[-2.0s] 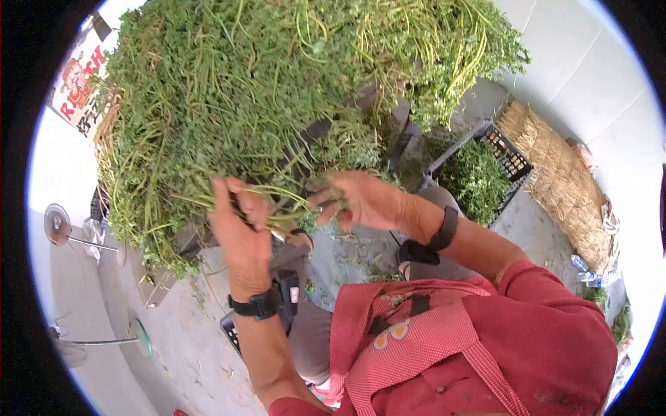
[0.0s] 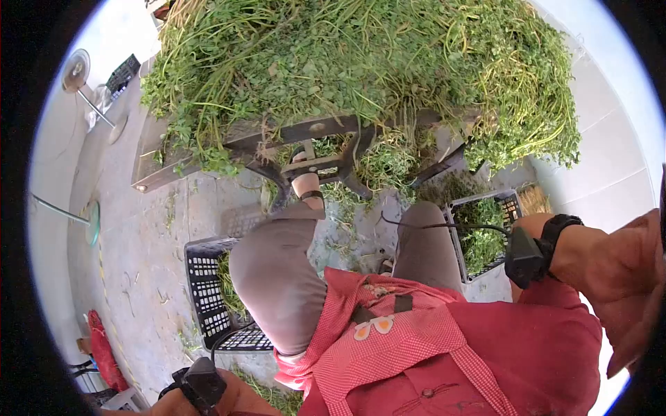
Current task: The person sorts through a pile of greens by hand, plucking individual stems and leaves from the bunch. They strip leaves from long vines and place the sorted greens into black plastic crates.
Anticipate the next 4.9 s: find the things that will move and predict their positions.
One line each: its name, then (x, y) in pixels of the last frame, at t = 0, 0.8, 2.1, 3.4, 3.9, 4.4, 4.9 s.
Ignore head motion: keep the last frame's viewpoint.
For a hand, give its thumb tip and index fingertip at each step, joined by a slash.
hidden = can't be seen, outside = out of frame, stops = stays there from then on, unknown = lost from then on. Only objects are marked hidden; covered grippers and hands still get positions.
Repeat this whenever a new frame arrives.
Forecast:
long green leafy sprig: hidden hidden hidden (293, 51) (382, 82) (438, 103) (438, 109)

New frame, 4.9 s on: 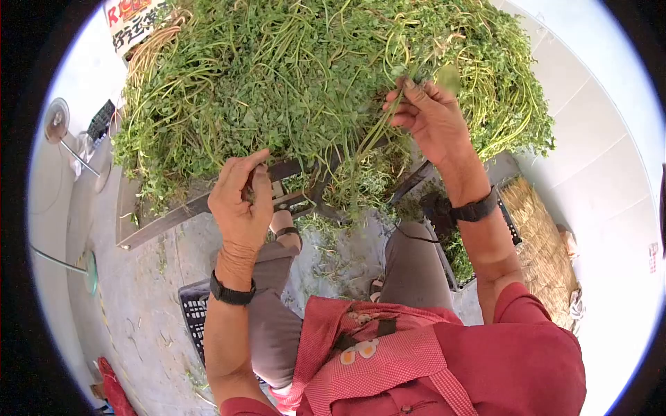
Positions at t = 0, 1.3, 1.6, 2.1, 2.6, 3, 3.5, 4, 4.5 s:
long green leafy sprig: (373, 137) (378, 198) hidden hidden hidden hidden hidden hidden hidden
left hand: (255, 168)/(264, 154) (295, 197)/(304, 181) (290, 203)/(298, 183) (212, 156)/(202, 145) (226, 135)/(224, 147) (200, 142)/(200, 153) (215, 136)/(206, 145) (227, 142)/(207, 139) (218, 144)/(211, 166)
right hand: (409, 84)/(401, 90) (383, 183)/(379, 187) (350, 229)/(349, 232) (348, 221)/(344, 221) (353, 165)/(351, 174) (379, 81)/(391, 99) (372, 86)/(389, 101) (371, 87)/(393, 102) (366, 89)/(388, 101)

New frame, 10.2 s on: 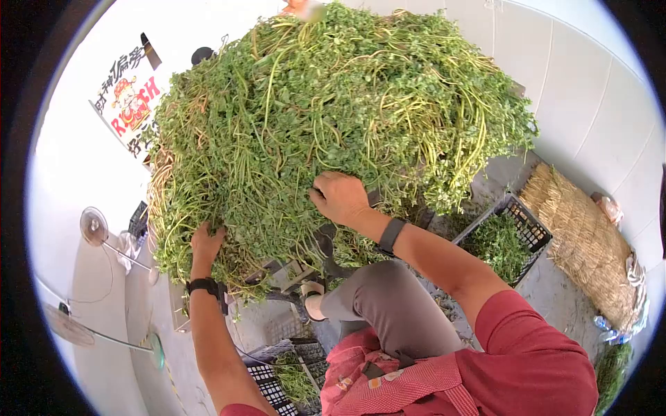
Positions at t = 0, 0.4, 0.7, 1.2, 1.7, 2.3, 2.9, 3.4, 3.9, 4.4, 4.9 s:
bunch of greens with reddish-tan stems: (159, 189) (159, 189) (159, 189) (159, 189) (159, 189) (159, 189) (159, 189) (159, 189) (159, 189) (175, 213) (201, 218)
left hand: (221, 230)/(207, 221) (222, 236)/(209, 223) (220, 237)/(207, 225) (199, 246)/(187, 234) (204, 277)/(200, 267) (202, 275)/(199, 265) (205, 276)/(199, 257) (160, 201)/(158, 187) (159, 162)/(154, 153) (176, 169)/(169, 168) (210, 161)/(204, 148)
right hand: (314, 192)/(323, 191) (313, 191)/(324, 192) (311, 192)/(323, 192) (311, 192)/(325, 192) (308, 191)/(323, 190) (313, 189)/(322, 189) (311, 185)/(321, 187) (296, 179)/(303, 176) (302, 156)/(279, 147) stops

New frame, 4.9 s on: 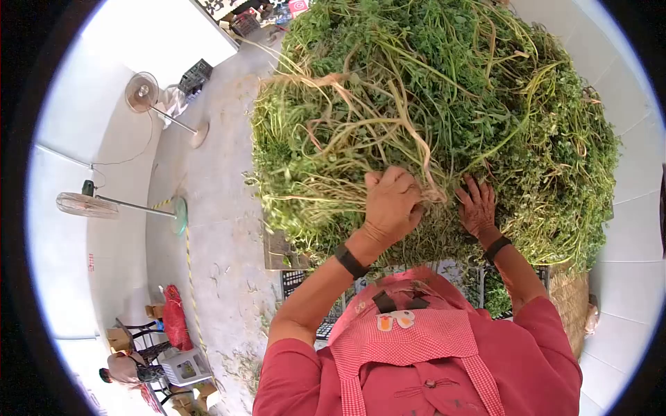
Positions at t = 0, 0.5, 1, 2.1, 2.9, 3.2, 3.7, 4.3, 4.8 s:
bunch of greens with reddish-tan stems: (343, 196) (370, 207) (366, 215) (386, 231) (389, 238) (406, 239) (426, 237) stops
branching plant with long pale taproot: (335, 83) (418, 140) (437, 139) (491, 175) (434, 161) (435, 157) (431, 167) stops
left hand: (414, 209)/(415, 195) (433, 240)/(434, 234) (426, 252)/(438, 239) (409, 266)/(414, 246) (307, 222)/(325, 214) (310, 216)/(328, 207) (378, 257)/(380, 229) (378, 252)/(380, 227) (378, 254)/(376, 231)
right hand: (465, 203)/(455, 185) (462, 177)/(465, 148) (434, 164)/(428, 162) (525, 201)/(506, 191) (465, 224)/(462, 216) (526, 221)/(517, 213) (499, 206)/(495, 203) (505, 203)/(501, 201) (509, 203)/(504, 201)

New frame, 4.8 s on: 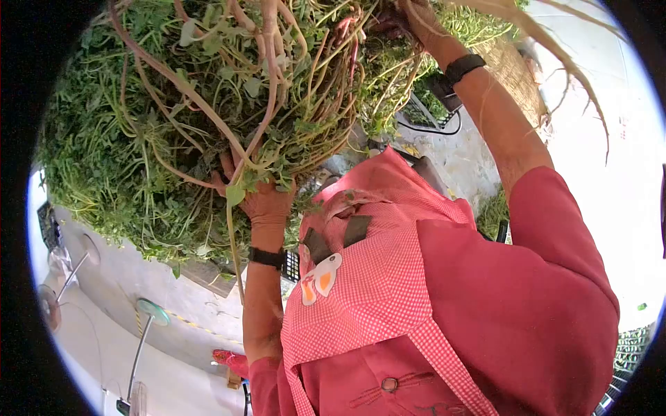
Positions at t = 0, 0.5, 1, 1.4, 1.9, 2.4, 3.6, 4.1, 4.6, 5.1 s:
bunch of greens with reddish-tan stems: (325, 104) (314, 102) (333, 88) (396, 14) outside outside outside stops
branching plant with long pale taproot: (271, 16) (271, 16) (271, 16) (290, 20) (162, 192) (162, 195) (218, 90) stops
green stem with reddish end: hidden hidden hidden hidden hidden hidden (279, 385) (271, 297) (303, 277) (357, 235)
left hand: (287, 173)/(260, 154) (290, 173)/(260, 148) (328, 228)/(295, 220) (372, 45)/outside (210, 256)/(174, 231) unknown

